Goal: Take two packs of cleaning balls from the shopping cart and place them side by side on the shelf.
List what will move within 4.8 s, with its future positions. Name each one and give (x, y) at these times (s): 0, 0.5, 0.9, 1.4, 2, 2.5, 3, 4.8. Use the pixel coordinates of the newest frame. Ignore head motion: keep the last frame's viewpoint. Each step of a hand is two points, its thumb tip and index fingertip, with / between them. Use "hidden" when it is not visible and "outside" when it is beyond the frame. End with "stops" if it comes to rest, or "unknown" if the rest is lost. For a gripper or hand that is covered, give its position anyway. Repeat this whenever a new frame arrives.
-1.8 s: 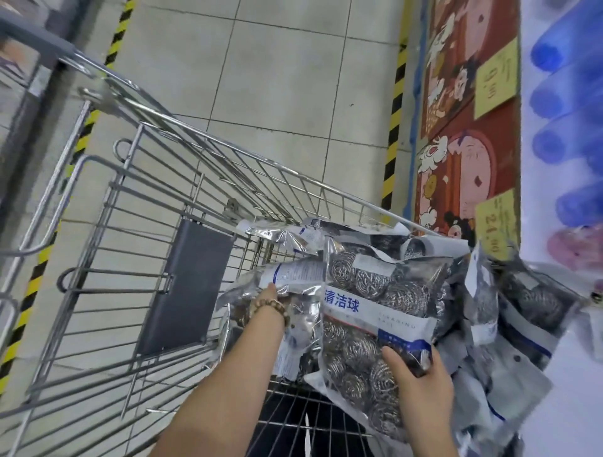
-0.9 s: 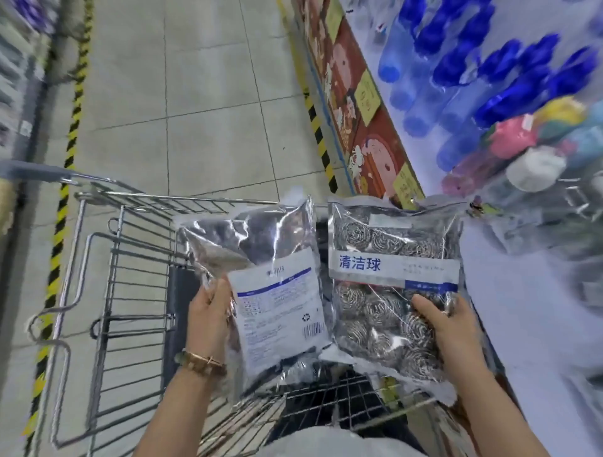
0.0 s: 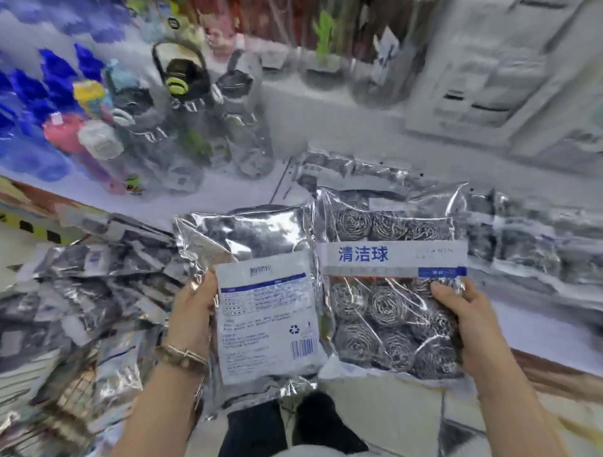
large pack of steel cleaning balls: (394, 283) outside outside outside outside outside outside outside
large pack of steel cleaning balls: (256, 306) (469, 275) (547, 235) outside outside outside outside outside
left hand: (218, 267)/(233, 284) (456, 222)/(469, 240) (554, 185)/(551, 199) outside outside outside outside outside
right hand: (421, 289)/(429, 272) outside outside outside outside outside outside unknown

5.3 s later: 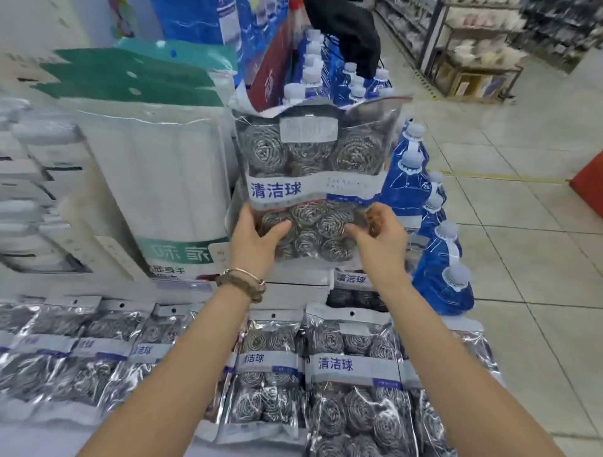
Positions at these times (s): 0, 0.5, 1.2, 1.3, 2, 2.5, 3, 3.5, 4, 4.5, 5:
large pack of steel cleaning balls: (314, 184) (300, 220) (298, 209) (299, 206) (297, 206) (295, 210) (298, 206) (300, 207) (303, 208) (303, 208) hidden
left hand: (290, 221)/(270, 196) (278, 243)/(252, 231) (311, 251)/(313, 190) (309, 251)/(314, 187) (302, 230)/(299, 182) (280, 312)/(275, 280) (280, 300)/(265, 260) (279, 297)/(273, 265) (262, 312)/(258, 284) (199, 405)/(189, 377) outside
right hand: (344, 225)/(359, 211) (329, 247)/(335, 247) (331, 237)/(330, 232) (323, 242)/(332, 227) (294, 269)/(337, 232) (297, 271)/(345, 230) (304, 271)/(342, 234) (313, 265)/(358, 237) (325, 292)/(341, 260) (280, 337)/(288, 302) outside

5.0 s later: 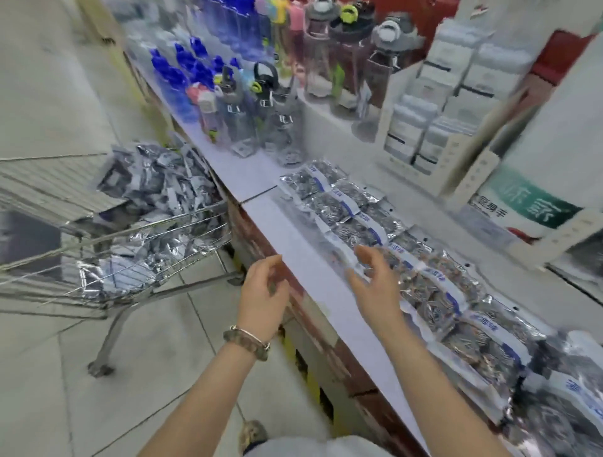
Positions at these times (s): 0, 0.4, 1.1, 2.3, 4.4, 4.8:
large pack of steel cleaning balls: hidden hidden hidden hidden (54, 229) (28, 214)
large pack of steel cleaning balls: hidden hidden hidden hidden (139, 223) (117, 227)
left hand: (284, 280)/(285, 256) (137, 284)/(129, 264) (99, 214)/(95, 203) (73, 230)/(74, 227) (48, 228)/(42, 229) (16, 210)/(18, 212)
right hand: (346, 267)/(352, 245) (200, 259)/(205, 240) (147, 196)/(150, 187) (118, 210)/(115, 208) (145, 212)/(151, 227) (122, 211)/(135, 218)

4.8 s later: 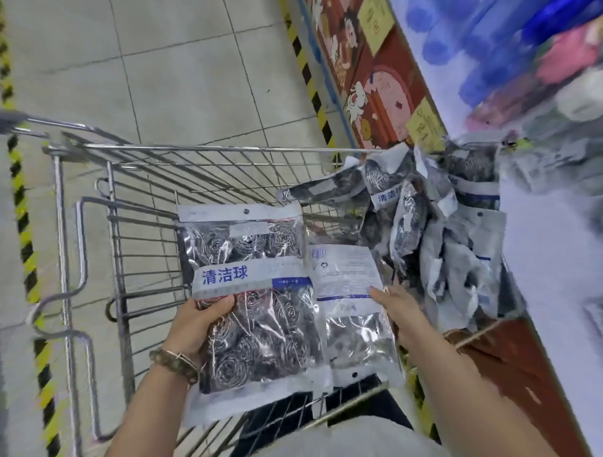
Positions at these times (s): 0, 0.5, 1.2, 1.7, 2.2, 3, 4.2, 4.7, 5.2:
large pack of steel cleaning balls: (254, 306) (337, 333) outside outside outside outside outside outside outside
large pack of steel cleaning balls: (351, 311) (436, 379) outside outside outside outside outside outside outside
left hand: (240, 302)/(231, 287) (322, 324)/(311, 287) outside outside outside outside outside outside outside
right hand: (366, 290)/(369, 290) (451, 362)/(438, 358) outside outside outside outside outside outside outside

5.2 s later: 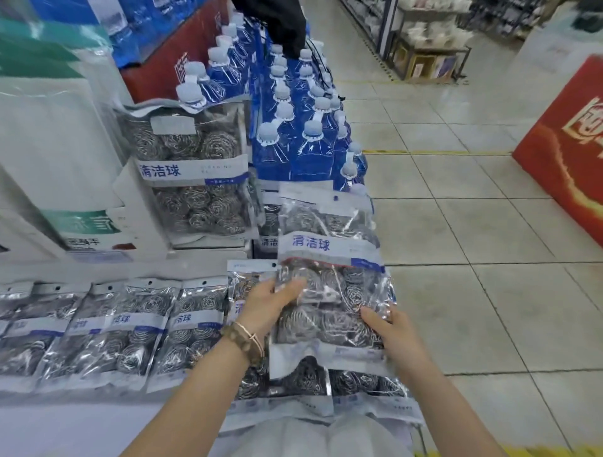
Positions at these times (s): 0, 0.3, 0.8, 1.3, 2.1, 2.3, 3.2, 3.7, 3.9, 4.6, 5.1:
large pack of steel cleaning balls: (330, 281) (355, 302) (362, 329) (363, 329) (363, 329) (363, 329) hidden hidden hidden hidden hidden
left hand: (308, 282)/(306, 283) (334, 370)/(323, 319) (341, 391)/(324, 340) (319, 337)/(302, 300) (307, 328)/(294, 299) (283, 332)/(274, 306) outside outside outside outside outside
right hand: (357, 305)/(360, 305) (383, 323)/(390, 333) (384, 356)/(391, 350) (330, 331)/(344, 290) (329, 328)/(340, 298) (323, 333)/(323, 307) outside outside outside outside outside

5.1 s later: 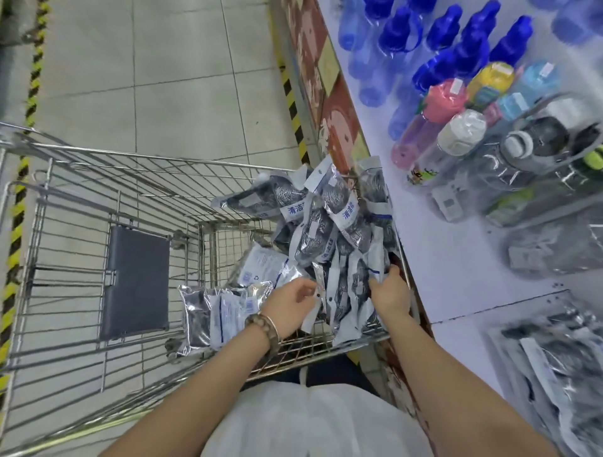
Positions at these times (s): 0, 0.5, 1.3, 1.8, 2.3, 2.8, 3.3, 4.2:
small pack of steel cleaning balls: hidden (314, 271) (293, 264) (273, 267) (256, 266) (274, 273) (367, 345) outside
small pack of steel cleaning balls: (341, 203) (341, 203) (341, 203) (322, 206) (314, 223) (362, 273) (455, 407) outside
left hand: (314, 294)/(318, 282) (294, 260)/(302, 266) (294, 264)/(290, 256) (274, 265)/(265, 263) (260, 263)/(251, 260) (274, 272)/(264, 262) (371, 346)/(364, 327) outside
right hand: (371, 276)/(388, 268) (332, 289)/(333, 256) (354, 244)/(350, 216) (321, 206)/(342, 194) (315, 214)/(334, 217) (372, 266)/(384, 276) (480, 418)/(481, 430) outside

